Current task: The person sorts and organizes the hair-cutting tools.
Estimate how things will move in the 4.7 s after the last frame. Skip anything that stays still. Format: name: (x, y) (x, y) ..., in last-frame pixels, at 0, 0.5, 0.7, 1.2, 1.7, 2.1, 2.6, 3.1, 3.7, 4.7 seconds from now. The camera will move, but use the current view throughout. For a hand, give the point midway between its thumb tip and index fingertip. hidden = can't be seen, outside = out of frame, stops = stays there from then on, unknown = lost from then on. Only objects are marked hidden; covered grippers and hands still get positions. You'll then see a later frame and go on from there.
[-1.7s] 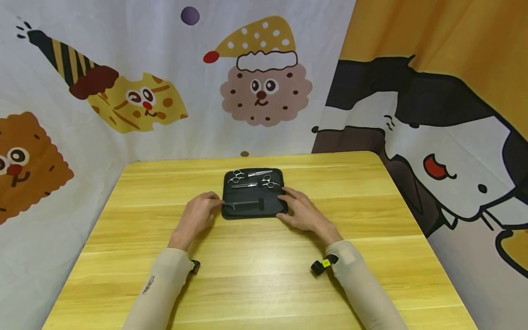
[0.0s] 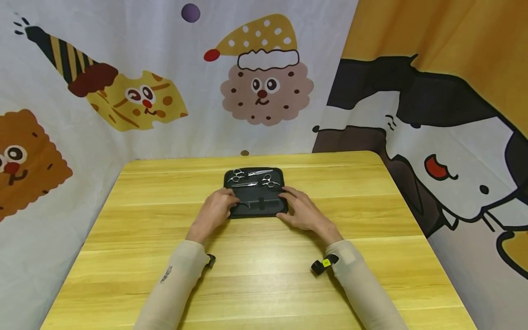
left hand: (235, 204) (238, 203) (240, 203) (242, 203) (243, 203) (246, 203) (243, 196) (231, 180) (228, 170) (230, 169)

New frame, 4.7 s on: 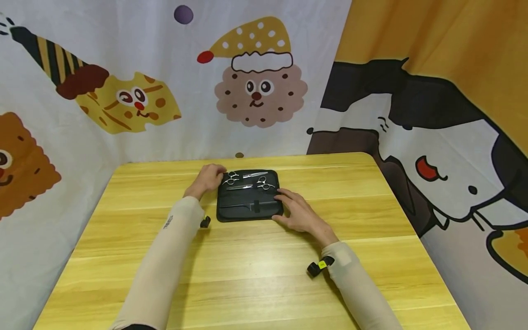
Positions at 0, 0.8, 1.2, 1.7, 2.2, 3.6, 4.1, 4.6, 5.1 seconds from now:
left hand: (225, 171) (225, 167) (224, 167) (223, 167) (222, 168) (222, 193) (223, 205) (224, 214) (224, 219)

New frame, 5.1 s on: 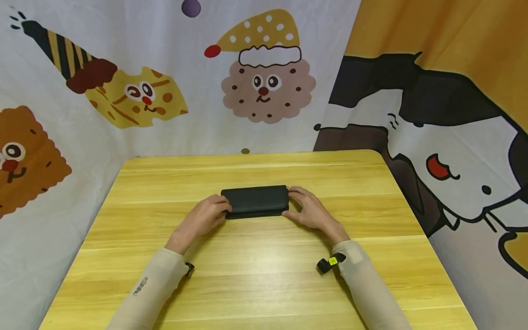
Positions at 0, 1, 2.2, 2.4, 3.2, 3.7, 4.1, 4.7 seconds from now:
left hand: (229, 214) (248, 201) stops

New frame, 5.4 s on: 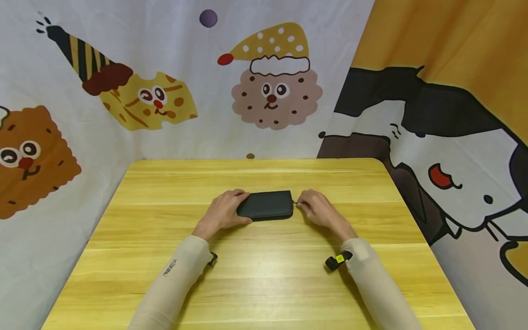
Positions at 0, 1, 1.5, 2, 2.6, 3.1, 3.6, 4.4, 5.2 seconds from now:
right hand: (298, 205) (295, 219) (291, 224) (285, 226) (276, 227) (266, 228) (263, 228) (261, 229) (270, 207)

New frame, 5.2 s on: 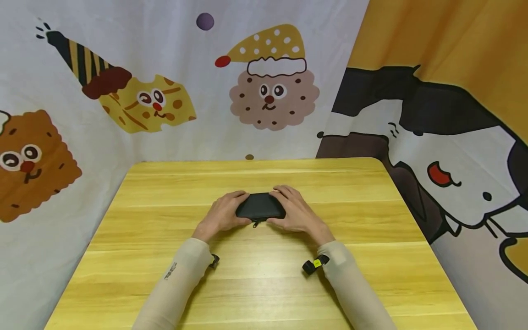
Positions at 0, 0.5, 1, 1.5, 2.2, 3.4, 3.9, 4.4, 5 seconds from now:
left hand: (251, 207) (251, 207) (251, 207) (251, 210) (257, 223) (256, 224) (252, 225) (240, 225) (231, 224)

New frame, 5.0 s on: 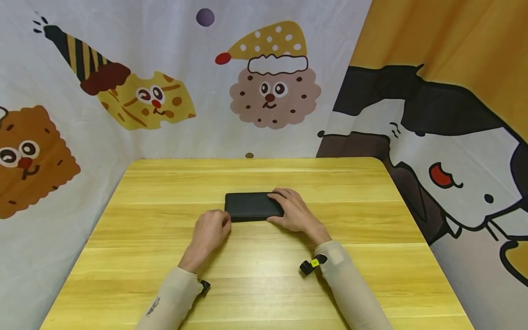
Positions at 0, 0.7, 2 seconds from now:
left hand: (230, 223) (224, 217) (223, 199)

